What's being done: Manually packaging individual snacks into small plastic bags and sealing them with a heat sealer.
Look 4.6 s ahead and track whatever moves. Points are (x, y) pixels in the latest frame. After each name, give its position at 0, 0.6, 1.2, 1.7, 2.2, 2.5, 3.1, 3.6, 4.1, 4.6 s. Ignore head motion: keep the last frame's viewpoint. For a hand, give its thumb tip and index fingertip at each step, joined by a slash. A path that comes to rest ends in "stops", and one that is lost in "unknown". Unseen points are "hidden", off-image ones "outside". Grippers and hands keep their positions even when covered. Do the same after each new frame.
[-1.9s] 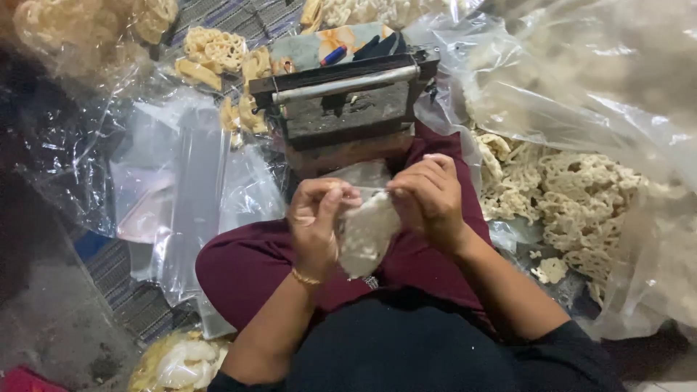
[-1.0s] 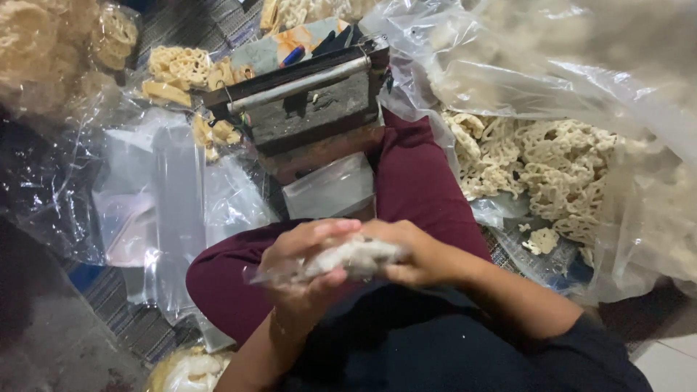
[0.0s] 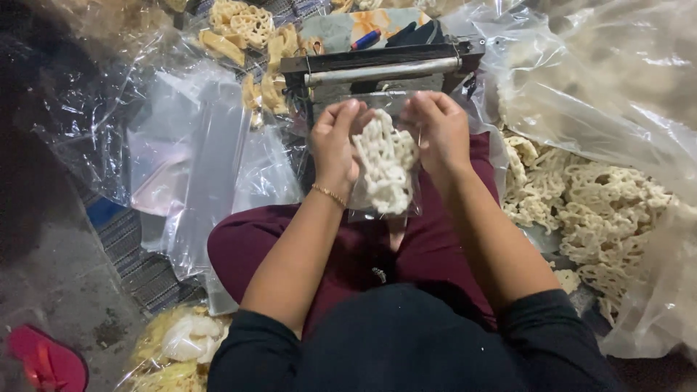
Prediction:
small clear bag of white crackers: (383, 161) (383, 147) (383, 182) (413, 261) outside (527, 389) hidden hidden hidden hidden
small clear plastic bag: hidden hidden hidden hidden hidden hidden (370, 182) (375, 180) (376, 196) (372, 236)
white lacy cracker: hidden hidden hidden hidden hidden hidden hidden (555, 173) (512, 202) (432, 226)
left hand: (353, 105)/(353, 106) (343, 93)/(344, 101) (356, 133)/(362, 140) (375, 228)/(380, 235) outside outside (364, 205)/(348, 182) (336, 184)/(341, 165) (331, 194)/(334, 187) (333, 228)/(355, 225)
right hand: (417, 94)/(417, 98) (416, 79)/(415, 86) (421, 118)/(433, 92) (489, 211)/(469, 203) (418, 342)/(395, 279) (440, 319)/(426, 292) (551, 182)/(561, 169) (556, 183)/(557, 184) (519, 199)/(515, 194) (449, 247)/(459, 217)

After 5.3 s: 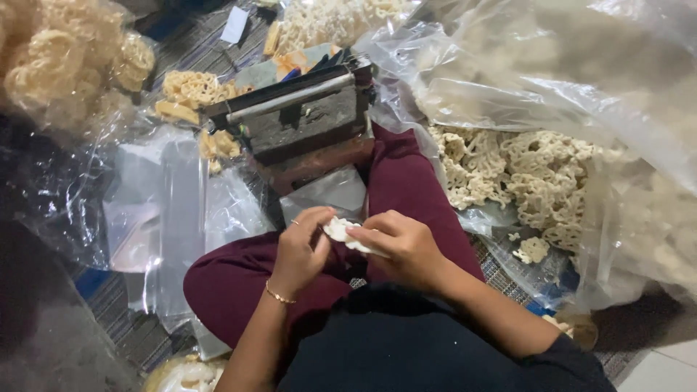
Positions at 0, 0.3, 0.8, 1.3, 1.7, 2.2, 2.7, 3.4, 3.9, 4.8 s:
small clear plastic bag: (340, 248) (351, 248) (374, 244) (371, 227) (358, 214) (378, 225) (391, 239) (389, 229) (358, 221) (345, 225)
white lacy cracker: (348, 234) (353, 231) (373, 254) (367, 240) (358, 228) (373, 230) (380, 255) hidden hidden hidden
white lacy cracker: hidden hidden hidden hidden hidden (514, 158) (403, 221) hidden hidden hidden
left hand: (325, 230)/(334, 215) (346, 240)/(352, 220) (371, 269)/(370, 219) (358, 253)/(365, 239) (351, 245)/(352, 223) (356, 249)/(364, 225) (379, 265)/(383, 229) (385, 222)/(386, 199) (349, 219)/(351, 197) (325, 217)/(334, 201)
right hand: (362, 242)/(352, 233) (361, 242)/(363, 235) (393, 251)/(388, 252) (463, 198)/(465, 188) (526, 194)/(549, 181) (537, 156)/(557, 141) (426, 226)/(391, 211) (427, 181)/(434, 158) outside (355, 188)/(347, 189)

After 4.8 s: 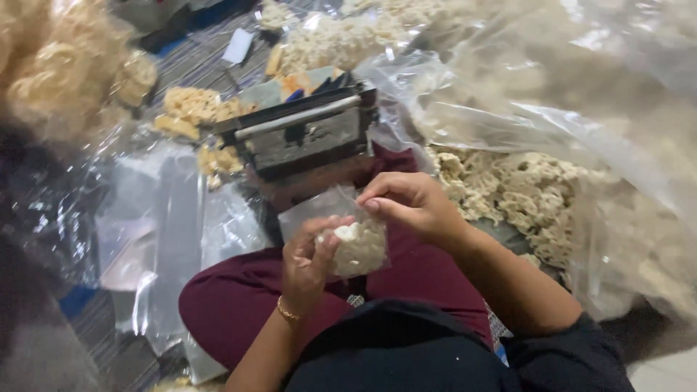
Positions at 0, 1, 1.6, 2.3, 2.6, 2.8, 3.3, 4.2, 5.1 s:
small clear plastic bag: (354, 240) (369, 212) (336, 194) (319, 174) (318, 177) (319, 190) (326, 213) (352, 287) hidden
left hand: (335, 232)/(343, 217) (323, 203)/(326, 174) (298, 166)/(301, 168) (280, 140)/(279, 144) (274, 139)/(275, 142) (300, 167)/(300, 168) (261, 208)/(264, 208) (338, 279)/(337, 268) (329, 232)/(313, 214)
right hand: (366, 204)/(358, 205) (412, 202)/(410, 197) (356, 143)/(354, 139) (337, 118)/(338, 125) (336, 121)/(337, 125) (325, 154)/(329, 132) (388, 180)/(385, 192) (349, 293)/(356, 254) (455, 166)/(457, 156)

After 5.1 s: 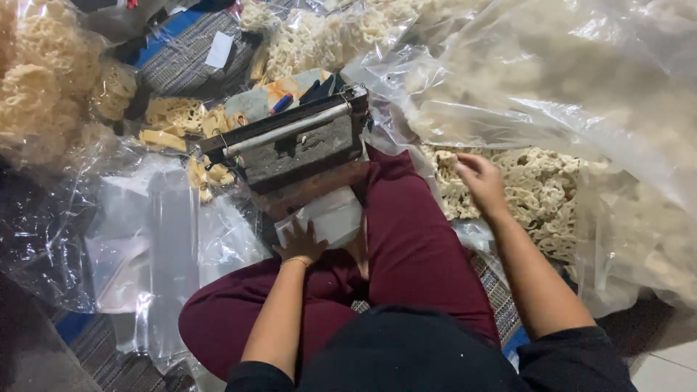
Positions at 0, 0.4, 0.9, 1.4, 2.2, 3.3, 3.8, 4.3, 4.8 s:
small clear plastic bag: (321, 221) (321, 221) (318, 223) (311, 239) (345, 237) (366, 229) (347, 284) (353, 231) (393, 255)
white lacy cracker: hidden hidden hidden hidden (454, 126) (370, 230) (345, 301) (356, 243) (385, 260)
white lacy cracker: hidden hidden hidden hidden hidden hidden hidden (498, 172) (429, 196)
left hand: (327, 240)/(310, 222) (315, 236)/(307, 222) (305, 228)/(294, 218) (275, 246)/(265, 239) (325, 236)/(338, 234) (372, 244)/(369, 206) (343, 309)/(349, 286) (358, 246)/(357, 228) (377, 262)/(387, 231)
right hand: (453, 167)/(454, 156) (523, 211)/(559, 192) (528, 213)/(558, 185) (537, 240)/(556, 211) (463, 140)/(465, 119) (388, 248)/(395, 246) (505, 160)/(531, 162) (504, 176)/(521, 157) (456, 189)/(459, 153)

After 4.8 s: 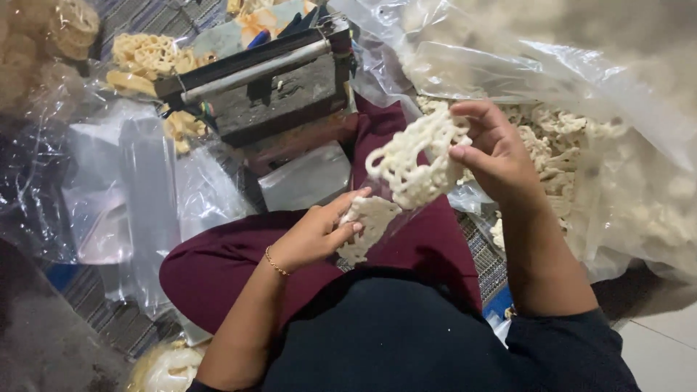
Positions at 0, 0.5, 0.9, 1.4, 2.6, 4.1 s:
small clear plastic bag: (376, 221) (383, 240) (369, 251) (342, 252) (287, 180) (276, 160)
white lacy cracker: (366, 226) (367, 260) hidden hidden hidden hidden
white lacy cracker: (419, 158) (405, 206) (371, 253) (344, 259) hidden hidden
left hand: (358, 229)/(370, 195) (374, 246)/(388, 212) (366, 241)/(373, 225) (335, 231)/(343, 208) (255, 188)/(250, 171) (254, 135)/(258, 138)
right hand: (449, 152)/(457, 109) (415, 199)/(403, 164) (380, 235)/(381, 225) (351, 230)/(363, 220) (337, 170)/(324, 173) (287, 115)/(289, 83)

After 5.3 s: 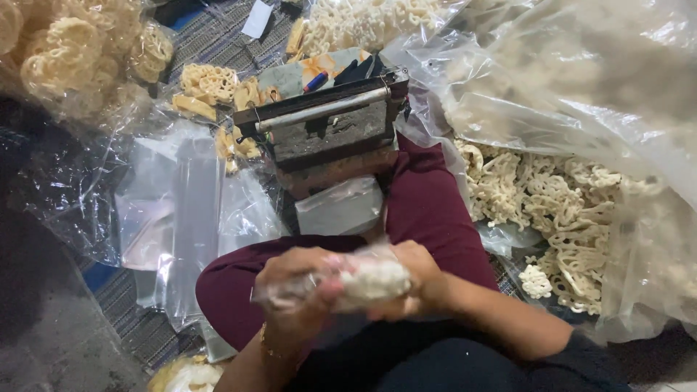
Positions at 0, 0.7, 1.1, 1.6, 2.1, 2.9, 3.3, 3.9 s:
small clear plastic bag: hidden (343, 204) (341, 204) (341, 223) (358, 214) (370, 253) (385, 258) (403, 250)
white lacy cracker: hidden hidden hidden (558, 201) (531, 153) (387, 234) (388, 244) (402, 242)
left hand: (340, 283)/(337, 270) (343, 229)/(328, 206) (314, 215)/(313, 196) (303, 208)/(304, 201) (332, 220)/(333, 205) (362, 232)/(363, 218) (384, 236)/(390, 221) (390, 257)/(410, 226)
right hand: (368, 316)/(366, 273) (551, 232)/(565, 239) (537, 253)/(561, 237) (584, 206)/(599, 202) (567, 149)/(581, 145) (415, 244)/(401, 249) (396, 242)/(390, 238) (415, 244)/(422, 246)

